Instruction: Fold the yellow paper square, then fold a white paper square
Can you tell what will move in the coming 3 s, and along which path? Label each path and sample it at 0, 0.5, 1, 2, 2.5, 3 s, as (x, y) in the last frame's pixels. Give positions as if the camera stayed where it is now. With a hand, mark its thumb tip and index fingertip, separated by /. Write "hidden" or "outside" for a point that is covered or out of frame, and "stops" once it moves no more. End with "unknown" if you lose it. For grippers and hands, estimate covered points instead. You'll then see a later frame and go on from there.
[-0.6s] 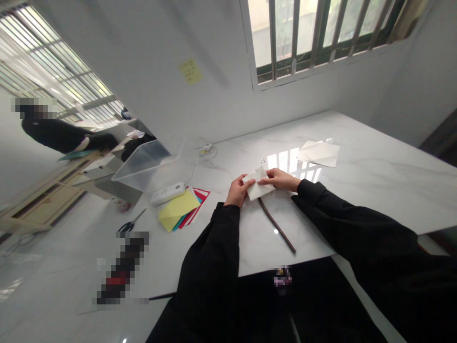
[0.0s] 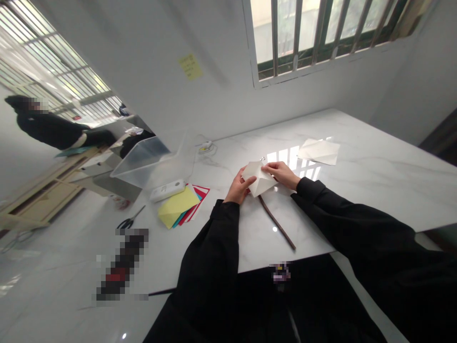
left hand: (258, 178)/(252, 166) (259, 182)/(248, 164) (258, 179)/(249, 167) (258, 180)/(250, 174) stops
right hand: (261, 168)/(263, 174) (262, 165)/(262, 170) (263, 166)/(264, 166) stops

